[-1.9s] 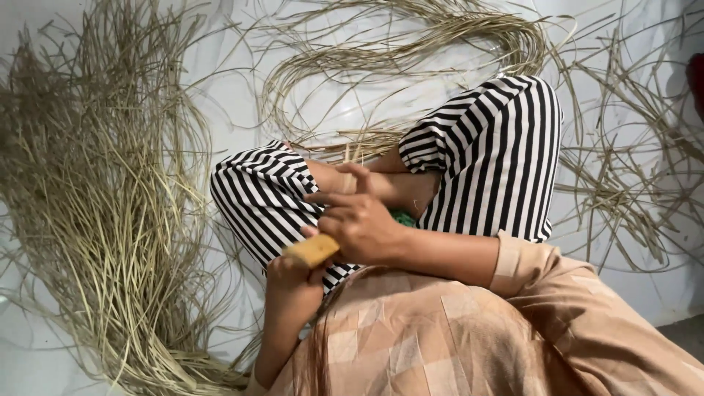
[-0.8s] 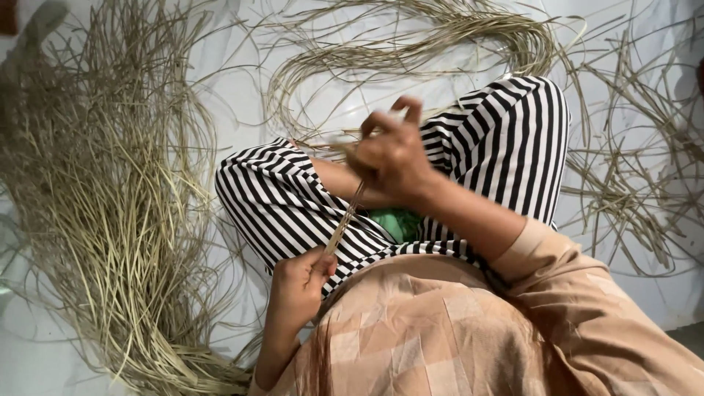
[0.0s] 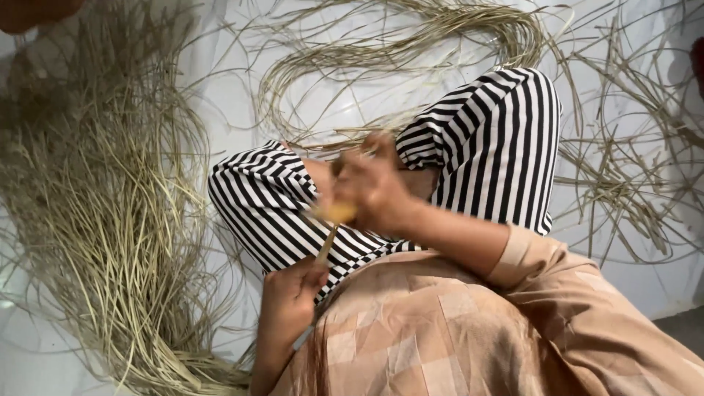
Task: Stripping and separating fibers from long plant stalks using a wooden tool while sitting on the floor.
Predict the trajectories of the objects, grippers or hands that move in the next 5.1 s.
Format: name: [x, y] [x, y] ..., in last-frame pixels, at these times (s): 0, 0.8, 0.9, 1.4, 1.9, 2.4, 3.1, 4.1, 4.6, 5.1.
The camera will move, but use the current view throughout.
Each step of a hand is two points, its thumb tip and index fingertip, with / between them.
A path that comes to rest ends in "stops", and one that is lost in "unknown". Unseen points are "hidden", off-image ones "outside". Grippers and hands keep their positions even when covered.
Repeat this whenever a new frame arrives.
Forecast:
flat wooden scraping stick: [339, 212] [321, 254] [329, 233] [421, 47] [332, 226] [413, 59] [319, 225] [389, 76] [438, 40] [438, 57]
small bunch of plant fiber strips: [328, 242] [335, 181] [318, 255] [333, 204] [324, 249] [338, 202] [319, 255] [331, 207] [309, 212] [215, 316]
left hand: [319, 274]/[326, 281] [316, 268]/[319, 264] [310, 272]/[320, 266] [282, 289]/[287, 308] [313, 273]/[320, 277] [281, 298]/[285, 319] [306, 282]/[313, 284] [274, 308]/[282, 321] unknown
right hand: [311, 193]/[329, 198] [301, 237]/[317, 242] [308, 213]/[318, 221] [405, 43]/[405, 58] [309, 205]/[307, 212] [402, 50]/[404, 73] [311, 208]/[311, 215] [383, 69]/[366, 47] [422, 15]/[425, 39] [431, 12]/[428, 27]

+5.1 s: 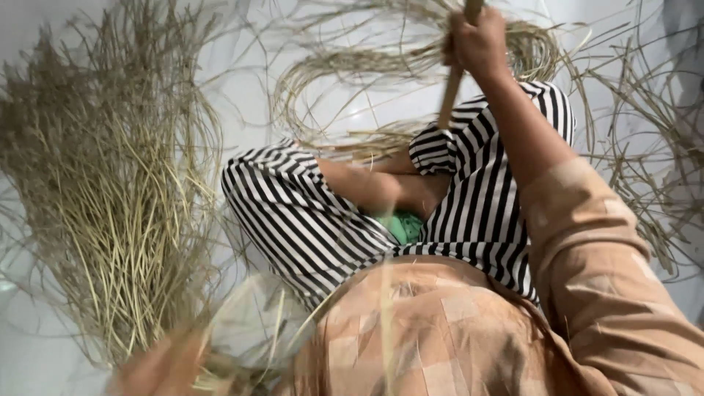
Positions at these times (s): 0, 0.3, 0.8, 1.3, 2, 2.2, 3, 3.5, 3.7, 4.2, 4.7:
flat wooden scraping stick: [459, 61] [425, 87] [400, 95] [393, 131] [385, 179] [364, 166] [376, 179] [384, 170] [351, 176] [399, 55] [322, 208]
small bunch of plant fiber strips: [225, 308] [287, 174] [339, 195] [286, 206] [318, 169] [334, 172] [341, 187] [347, 196] [340, 201] [355, 190] [360, 158]
left hand: [213, 312]/[219, 301] [283, 205]/[292, 208] [302, 256]/[312, 265] [265, 236]/[279, 225] [301, 198]/[306, 177] [321, 200]/[332, 180] [346, 194]/[354, 209] [345, 201]/[345, 216] [345, 204]/[349, 218] [336, 233]/[348, 239] [322, 217]/[335, 221]
right hand: [454, 16]/[450, 31] [391, 85]/[383, 76] [379, 68]/[386, 93] [400, 25]/[404, 4] [357, 160]/[362, 187] [327, 161]/[342, 180] [345, 158]/[354, 168] [354, 183]/[347, 188] [343, 181]/[351, 183] [391, 48]/[380, 22] [315, 203]/[328, 195]

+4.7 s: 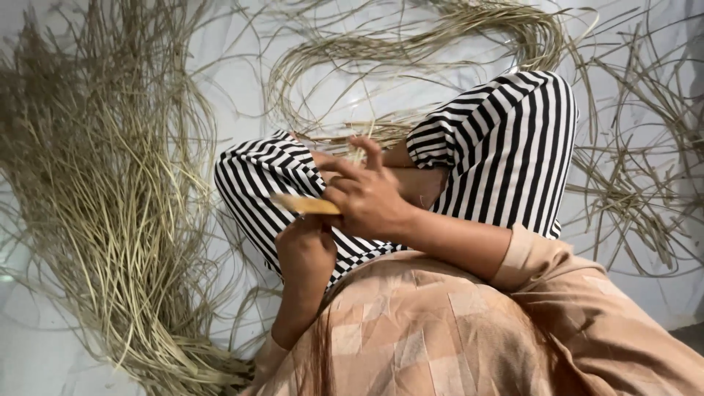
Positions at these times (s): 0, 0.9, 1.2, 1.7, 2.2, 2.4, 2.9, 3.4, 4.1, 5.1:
flat wooden scraping stick: [319, 207] [351, 178] [396, 46] [350, 174] [323, 225] [329, 231] [416, 84] [377, 111] outside [400, 165]
small bunch of plant fiber strips: [357, 156] [336, 210] [335, 209] [335, 218] [349, 154] [364, 160] [328, 203] [342, 192] [243, 205] [353, 206]
left hand: [319, 216]/[332, 219] [323, 231]/[335, 238] [317, 238]/[323, 246] [329, 246]/[332, 243] [318, 249]/[319, 228] [333, 244]/[333, 230] [312, 247]/[316, 239] [322, 236]/[331, 248] [239, 243]/[244, 239] [342, 222]/[348, 246]
right hand: [312, 202]/[325, 193] [323, 179]/[344, 174] [384, 60]/[392, 82] [336, 143]/[347, 153] [322, 197]/[322, 192] [325, 214]/[334, 215] [406, 71]/[406, 58] [373, 99]/[373, 93] outside/[477, 11] [369, 171]/[374, 165]

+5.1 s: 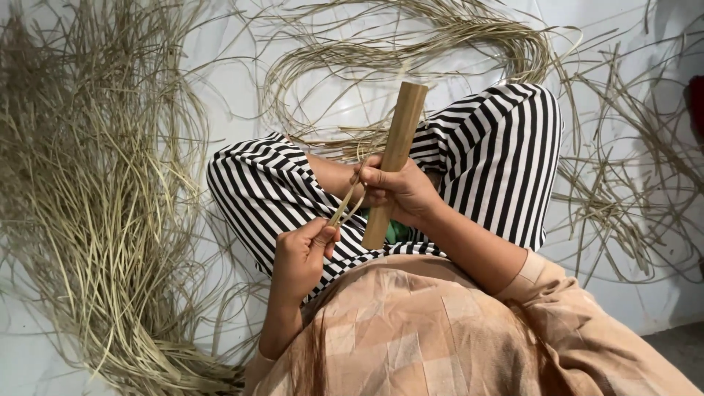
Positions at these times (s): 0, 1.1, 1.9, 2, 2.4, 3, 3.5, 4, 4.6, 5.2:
flat wooden scraping stick: [395, 165] [421, 144] [397, 161] [395, 162] [393, 159] [500, 87] [394, 170] [372, 166] [393, 163] [396, 166]
small bunch of plant fiber strips: [345, 206] [337, 203] [346, 222] [347, 229] [344, 229] [322, 210] [321, 213] [333, 208] [339, 210] [332, 215]
left hand: [334, 221]/[340, 246] [338, 206]/[341, 213] [335, 205]/[340, 201] [343, 209]/[346, 201] [349, 212]/[351, 207] [305, 233]/[312, 228] [322, 214]/[325, 210] [330, 215]/[331, 214] [335, 214]/[332, 215] [328, 210]/[330, 209]
right hand: [362, 170]/[368, 164] [377, 145]/[376, 137] [358, 173]/[367, 172] [353, 177]/[365, 176] [353, 180]/[363, 177] [461, 75]/[473, 90] [378, 178]/[382, 182] [353, 176]/[351, 172] [352, 178]/[365, 150] [349, 187]/[369, 140]

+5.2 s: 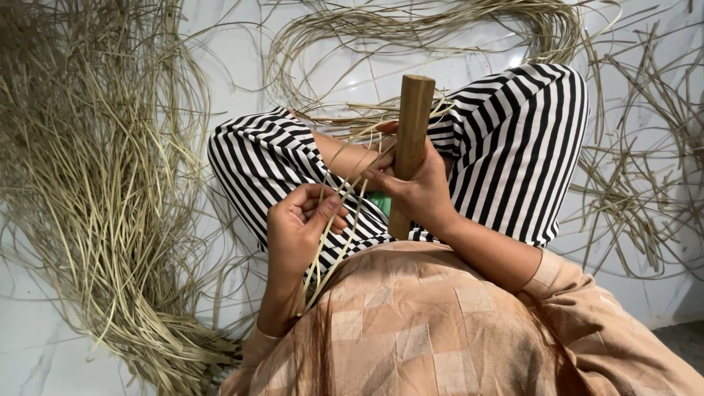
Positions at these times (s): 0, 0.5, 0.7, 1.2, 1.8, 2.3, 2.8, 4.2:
flat wooden scraping stick: [408, 154] [397, 164] [402, 195] [405, 202] [342, 169] [338, 169] [389, 63] [435, 175]
small bunch of plant fiber strips: [339, 204] [326, 203] [307, 198] [331, 179] [358, 185] [361, 185] [359, 198] [317, 169]
left hand: [336, 198]/[336, 198] [324, 189]/[317, 190] [310, 174]/[302, 168] [338, 182]/[332, 170] [348, 189]/[354, 185] [349, 198]/[362, 208] [342, 227]/[353, 231] [294, 139]/[302, 133]
right hand: [358, 175]/[381, 126] [387, 165]/[387, 128] [397, 197]/[383, 166] [384, 187]/[368, 185] [330, 177]/[354, 172] [333, 165]/[357, 164] [379, 44]/[369, 15] [413, 121]/[407, 160]

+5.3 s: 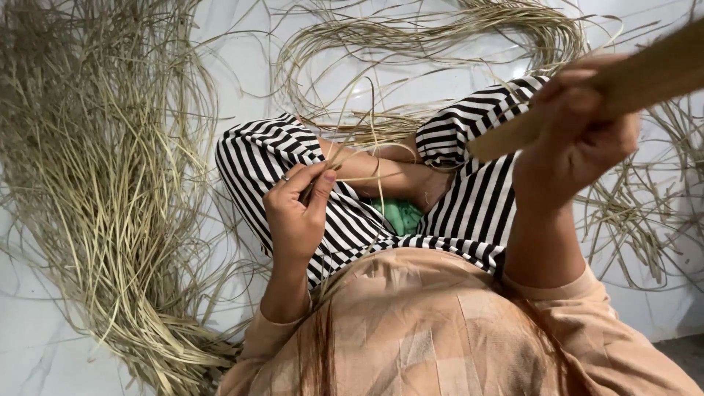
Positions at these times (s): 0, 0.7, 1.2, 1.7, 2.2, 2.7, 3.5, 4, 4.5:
flat wooden scraping stick: [594, 99] [411, 141] [370, 158] [373, 163] [420, 51] [388, 99] [352, 155] [447, 98] [360, 165]
small bunch of plant fiber strips: [341, 171] [356, 166] [346, 183] [342, 179] [306, 180] [150, 223] [265, 270] [327, 169] [349, 202]
left hand: [333, 175]/[329, 167] [355, 175]/[357, 170] [358, 184]/[367, 188] [355, 184]/[361, 186] [315, 219]/[318, 212] [129, 264]/[126, 278] [264, 167]/[234, 150] [317, 177]/[321, 175] [350, 195]/[357, 200]
right hand: [574, 90]/[540, 95] [386, 139]/[393, 134] [352, 163]/[361, 168] [353, 155]/[369, 166] [406, 48]/[420, 73] unknown

